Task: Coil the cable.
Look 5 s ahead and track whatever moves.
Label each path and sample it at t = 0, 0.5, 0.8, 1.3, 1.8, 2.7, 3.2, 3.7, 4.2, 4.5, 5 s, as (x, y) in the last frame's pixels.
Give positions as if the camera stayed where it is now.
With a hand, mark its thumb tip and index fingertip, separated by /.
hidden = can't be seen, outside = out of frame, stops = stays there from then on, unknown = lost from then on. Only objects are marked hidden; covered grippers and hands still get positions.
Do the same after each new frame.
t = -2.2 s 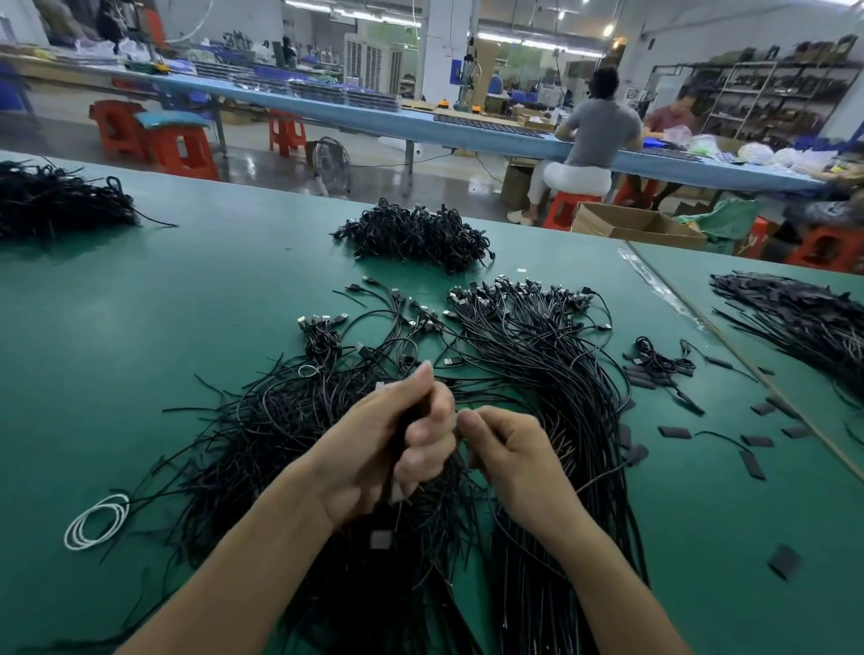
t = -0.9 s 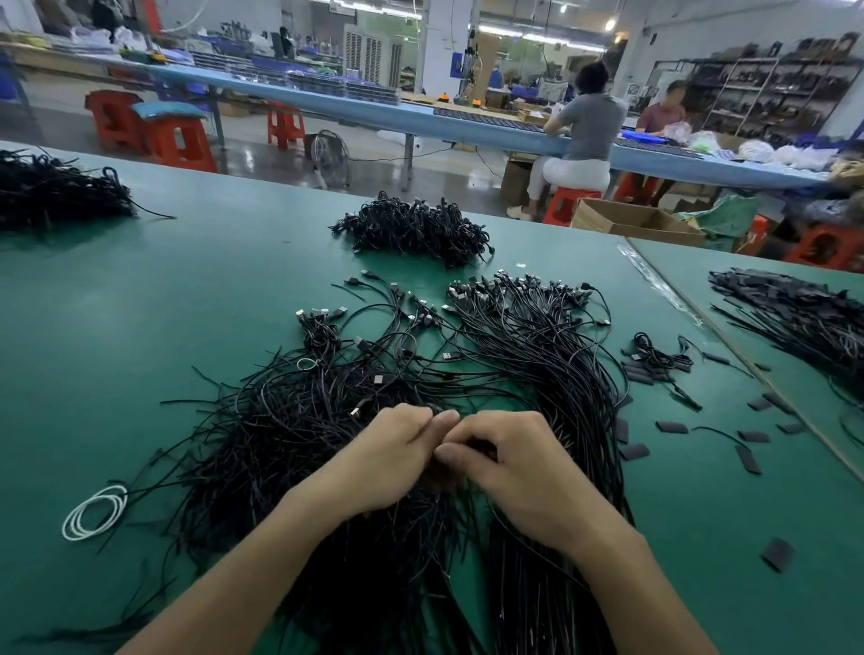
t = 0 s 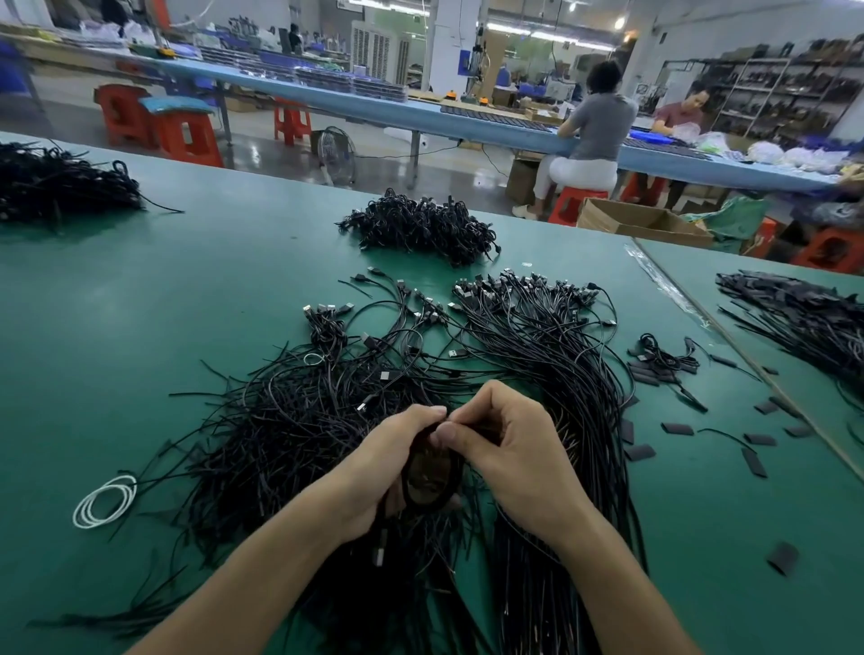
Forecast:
black USB cable: (429, 470) (387, 417) (380, 400) (373, 397) (372, 395) (440, 441) (415, 412) (417, 413) (418, 410) (403, 415) (408, 414)
black zip tie: hidden hidden hidden hidden (465, 457) (447, 414) (420, 400) (415, 392) (430, 398) (423, 410) (423, 418)
left hand: (447, 405)/(472, 451) (395, 368)/(388, 433) (372, 362)/(378, 427) (360, 361)/(390, 421) (360, 354)/(382, 420) (442, 398)/(485, 392) (395, 373)/(438, 371) (400, 375)/(439, 380) (400, 374)/(436, 370) (395, 383)/(432, 360) (387, 372)/(449, 387)
right hand: (437, 428)/(452, 425) (463, 391)/(454, 406) (442, 459)/(449, 458) (435, 471)/(459, 471) (470, 453)/(465, 447) (441, 420)/(461, 387) (417, 421)/(417, 419) (440, 391)/(438, 408) (444, 396)/(444, 403) (426, 411)/(422, 404) (426, 419)/(413, 420)

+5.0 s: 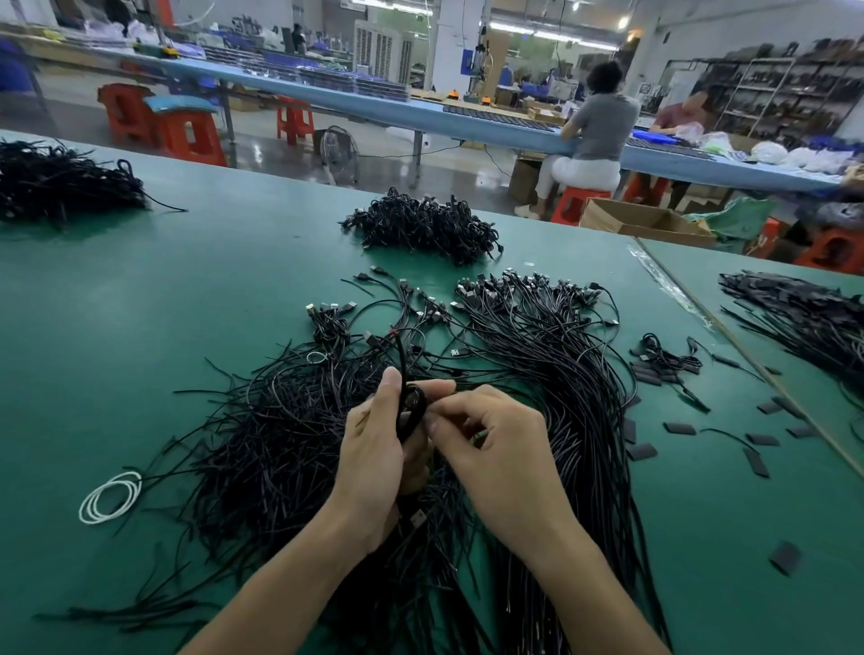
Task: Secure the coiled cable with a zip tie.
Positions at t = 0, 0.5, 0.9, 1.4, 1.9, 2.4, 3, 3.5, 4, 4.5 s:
black USB cable: (410, 412) (396, 534) (409, 416) (419, 417) (415, 473) (421, 471) (438, 497) (435, 469) (464, 404) (457, 450)
black zip tie: (425, 416) (424, 423) (423, 429) (430, 429) hidden hidden hidden hidden (465, 416) hidden
left hand: (390, 370)/(451, 385) (454, 451)/(455, 471) (405, 379)/(451, 414) (411, 374)/(466, 396) (428, 376)/(429, 445) (458, 429)/(434, 468) (466, 534)/(468, 530) (447, 443)/(457, 443) (474, 422)/(463, 390) (478, 423)/(462, 388)
right hand: (428, 417)/(416, 417) (420, 469)/(399, 460) (419, 441)/(439, 435) (430, 429)/(420, 431) (435, 460)/(425, 451) (435, 441)/(438, 452) (431, 465)/(436, 470) (451, 423)/(452, 427) (474, 402)/(462, 413) (467, 413)/(458, 426)

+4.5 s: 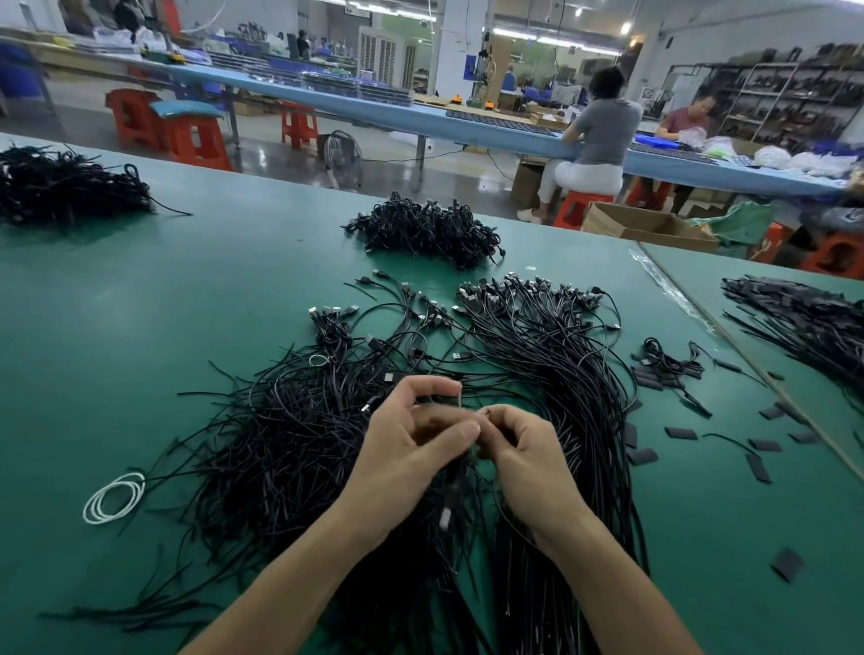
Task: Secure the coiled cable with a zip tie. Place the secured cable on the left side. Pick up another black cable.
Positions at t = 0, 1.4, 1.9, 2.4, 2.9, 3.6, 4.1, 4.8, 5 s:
black USB cable: (456, 452) (453, 420) (433, 406) (343, 317) (332, 323) stops
black USB cable: hidden hidden hidden hidden (418, 360) (454, 358) (421, 331) (485, 403) (479, 378)
left hand: (477, 426)/(462, 391) (467, 434)/(463, 423) (446, 432)/(448, 389) (348, 326)/(344, 308) (401, 363)/(412, 360) (463, 399)/(476, 399) (434, 319)/(412, 358) (500, 428)/(448, 479) (486, 387)/(443, 439)
right hand: (467, 416)/(458, 429) (464, 419)/(455, 429) (456, 430)/(449, 448) (518, 441)/(535, 440) (545, 444)/(552, 444) (443, 394)/(457, 428) (554, 403)/(561, 398) (523, 351)/(514, 363) (529, 344)/(511, 363)

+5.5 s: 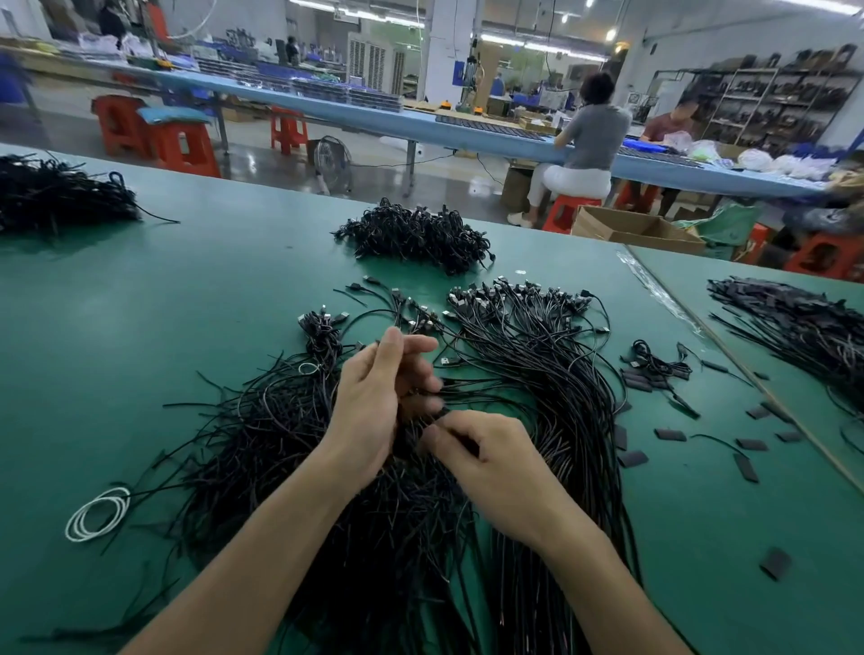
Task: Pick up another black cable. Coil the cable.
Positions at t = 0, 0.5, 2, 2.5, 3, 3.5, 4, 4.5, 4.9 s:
black USB cable: (409, 412) (421, 438) (431, 448) (432, 400) (441, 470) (415, 489) (430, 475) (436, 470) (437, 455)
left hand: (398, 329)/(443, 348) (445, 387)/(439, 479) (459, 387)/(470, 463) (430, 352)/(458, 345) (464, 403)/(467, 475) (458, 426)/(425, 483) (446, 397)/(483, 429) (445, 407)/(450, 422) (438, 393)/(441, 395)
right hand: (426, 431)/(426, 460) (466, 380)/(469, 387) (452, 414)/(471, 415) (426, 442)/(431, 468) (441, 453)/(451, 455) (444, 457)/(459, 455) (432, 419)/(443, 422) (439, 433)/(452, 439) (433, 436)/(450, 438)

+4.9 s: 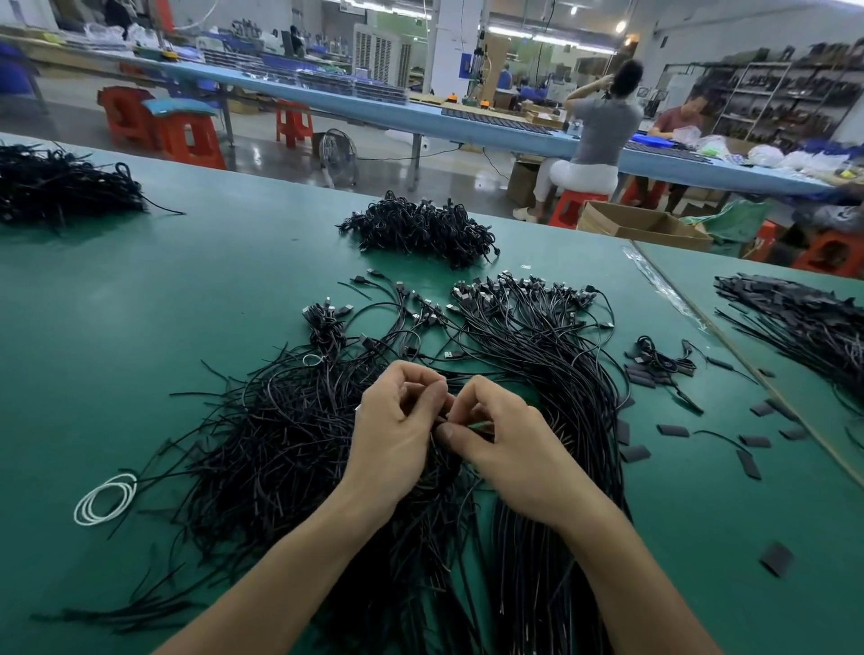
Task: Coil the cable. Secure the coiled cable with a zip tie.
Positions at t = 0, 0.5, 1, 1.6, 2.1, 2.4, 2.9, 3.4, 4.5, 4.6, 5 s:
black USB cable: (440, 446) (436, 443) (430, 446) (403, 400) (396, 402) (414, 405) (413, 401) (423, 409) (445, 493) (447, 492) (424, 471)
black zip tie: hidden hidden hidden hidden (461, 417) (466, 376) (430, 399) hidden hidden hidden hidden
left hand: (442, 385)/(444, 387) (452, 375)/(478, 414) (441, 384)/(456, 454) (407, 358)/(415, 417) (384, 367)/(402, 430) (408, 390)/(427, 400) (400, 353)/(446, 404) (423, 365)/(427, 430) (478, 552)/(452, 522) (485, 540)/(459, 523) (457, 467)/(463, 459)
right hand: (437, 427)/(453, 429) (445, 407)/(458, 411) (438, 418)/(439, 418) (437, 465)/(445, 474) (465, 409)/(466, 394) (496, 367)/(501, 359) (434, 407)/(430, 399) (436, 444)/(422, 445) (429, 476)/(441, 458) (430, 470)/(446, 461) (442, 435)/(451, 439)

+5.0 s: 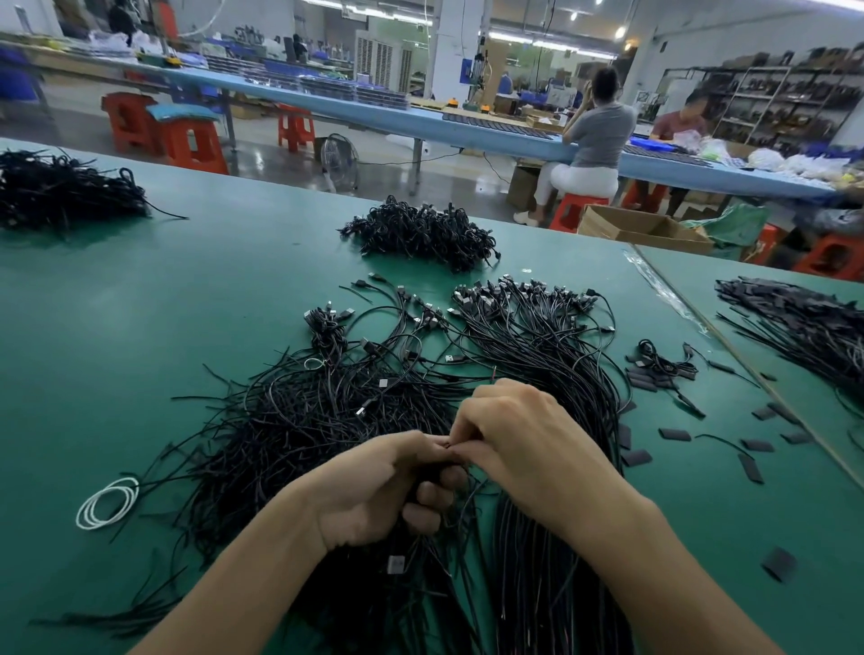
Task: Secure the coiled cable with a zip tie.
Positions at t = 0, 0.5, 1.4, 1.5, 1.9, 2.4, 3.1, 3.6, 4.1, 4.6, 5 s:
black USB cable: (425, 475) (434, 454) (456, 395) (455, 394) (450, 397) (442, 405) (463, 396) (434, 405) (447, 396) (454, 394) (349, 319)
black zip tie: hidden (449, 413) (456, 403) (455, 398) (454, 399) (457, 425) (468, 391) (438, 399) (450, 409) (443, 410) hidden
left hand: (458, 471)/(464, 463) (452, 403)/(458, 414) (462, 408)/(474, 415) (459, 402)/(468, 407) (416, 370)/(453, 392) (462, 433)/(425, 382) (427, 381)/(456, 372) (425, 383)/(440, 387) (461, 428)/(428, 389) (443, 420)/(440, 402) (363, 334)/(355, 336)
right hand: (443, 439)/(452, 443) (448, 414)/(457, 419) (464, 393)/(461, 401) (463, 390)/(461, 402) (455, 399)/(456, 424) (460, 408)/(455, 426) (470, 390)/(466, 395) (442, 407)/(434, 407) (453, 398)/(448, 404) (444, 409)/(443, 434) (498, 435)/(490, 437)

